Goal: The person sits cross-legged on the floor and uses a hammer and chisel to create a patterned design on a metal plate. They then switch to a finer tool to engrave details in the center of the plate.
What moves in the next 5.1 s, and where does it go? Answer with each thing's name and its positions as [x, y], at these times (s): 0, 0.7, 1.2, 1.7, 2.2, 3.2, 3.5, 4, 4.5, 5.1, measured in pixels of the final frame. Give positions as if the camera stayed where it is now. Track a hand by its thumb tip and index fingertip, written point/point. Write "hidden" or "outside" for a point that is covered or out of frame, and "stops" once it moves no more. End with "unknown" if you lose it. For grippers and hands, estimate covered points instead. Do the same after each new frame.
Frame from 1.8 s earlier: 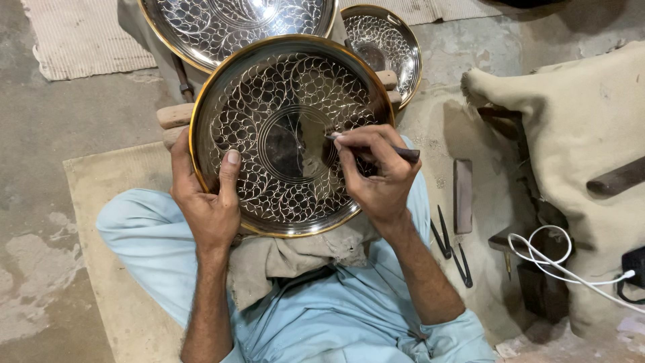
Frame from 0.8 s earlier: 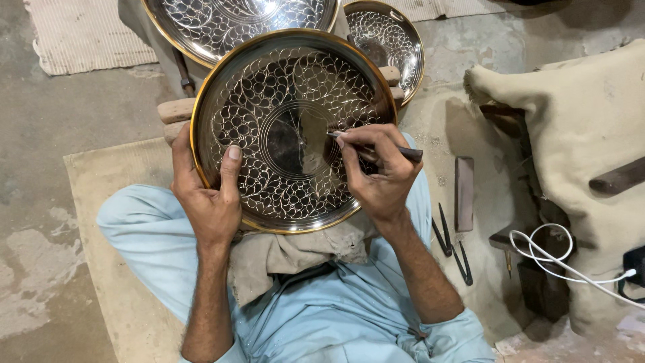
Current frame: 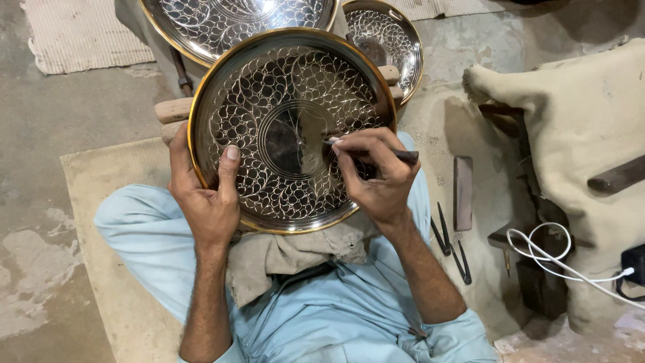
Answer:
dark-handled engraving tool: [373, 150] [373, 149] [372, 156] [370, 163] [368, 165] [364, 173] [363, 177] [376, 158] [355, 115] [355, 117]
right hand: [339, 147]/[340, 142] [340, 148]/[342, 141] [339, 155]/[339, 149] [338, 160]/[338, 154] [336, 160]/[337, 154] [333, 169]/[334, 163] [330, 174]/[330, 169] [341, 156]/[342, 150] [322, 117]/[322, 108] [322, 118]/[324, 111]

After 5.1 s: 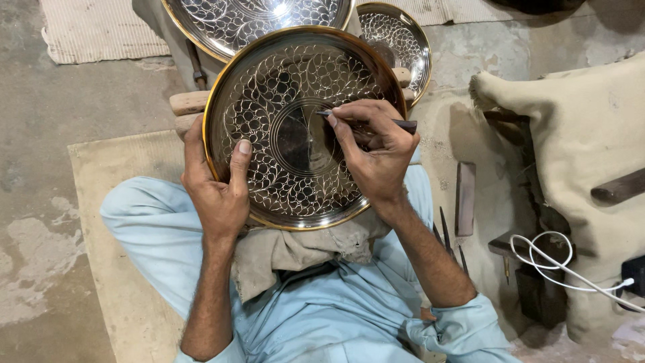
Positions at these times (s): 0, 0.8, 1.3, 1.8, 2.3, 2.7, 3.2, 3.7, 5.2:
right hand: [335, 120]/[338, 113] [335, 121]/[336, 114] [333, 125]/[333, 118] [332, 124]/[332, 115] [332, 127]/[331, 120] [328, 129]/[330, 123] [327, 127]/[328, 121] [329, 130]/[329, 124] [331, 140]/[332, 135]

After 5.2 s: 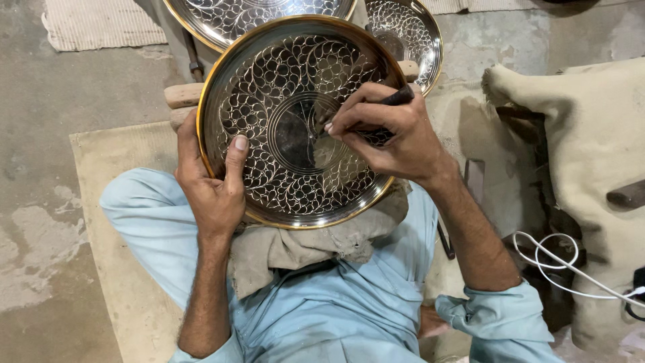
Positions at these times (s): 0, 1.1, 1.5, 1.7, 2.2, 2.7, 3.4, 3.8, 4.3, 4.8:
dark-handled engraving tool: [369, 112] [375, 118] [375, 123] [378, 126] [381, 137] [387, 103] [367, 93] stops
right hand: [333, 135]/[334, 130] [340, 142]/[340, 137] [340, 142]/[340, 137] [342, 145]/[343, 140] [347, 153]/[346, 148] [346, 118]/[339, 115] [329, 114]/[327, 106] [328, 115]/[326, 106] [331, 117]/[330, 109] [334, 120]/[331, 112]

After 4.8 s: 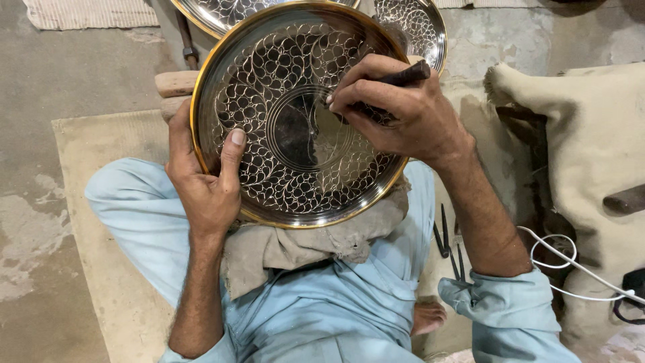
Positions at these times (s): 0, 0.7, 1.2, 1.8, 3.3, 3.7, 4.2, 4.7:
dark-handled engraving tool: [379, 86] [378, 82] [382, 83] [383, 84] [396, 126] stops
right hand: [338, 113]/[336, 105] [343, 114]/[339, 108] [346, 115]/[342, 109] [350, 116]/[345, 107] [360, 125]/[364, 115] stops

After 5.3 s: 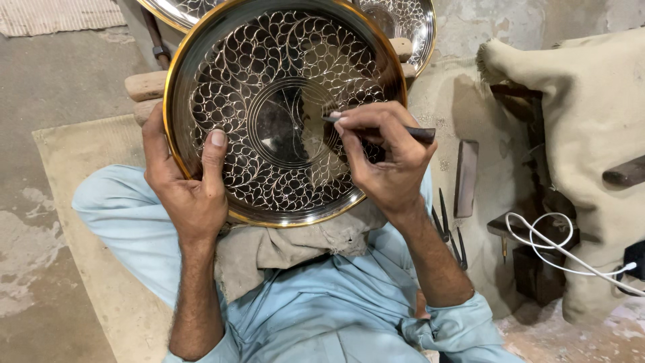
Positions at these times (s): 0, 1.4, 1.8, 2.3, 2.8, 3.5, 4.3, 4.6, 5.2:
dark-handled engraving tool: [380, 127] [376, 134] [375, 134] [375, 132] [378, 134] [376, 141] [385, 122] [368, 97] [365, 92]
right hand: [342, 123]/[345, 117] [338, 131]/[340, 126] [337, 134]/[339, 129] [337, 134]/[339, 127] [338, 135]/[342, 130] [338, 142]/[342, 137] [343, 125]/[345, 122] [333, 105]/[335, 99] [327, 98]/[330, 91]

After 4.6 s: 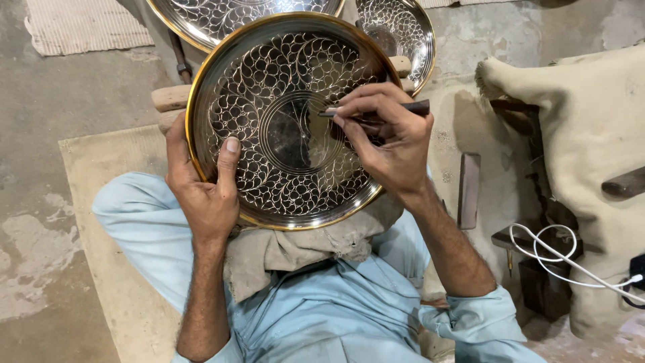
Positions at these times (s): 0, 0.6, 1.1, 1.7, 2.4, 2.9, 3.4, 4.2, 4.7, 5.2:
dark-handled engraving tool: [375, 111] [372, 106] [372, 107] [372, 107] [374, 114] [376, 116] [372, 128] stops
right hand: [342, 118]/[343, 112] [336, 111]/[339, 106] [337, 111]/[338, 107] [337, 110]/[340, 105] [340, 114]/[341, 109] [340, 118]/[343, 113] [337, 128]/[339, 125] [338, 135]/[339, 131] [337, 135]/[341, 128] [336, 139]/[336, 134]

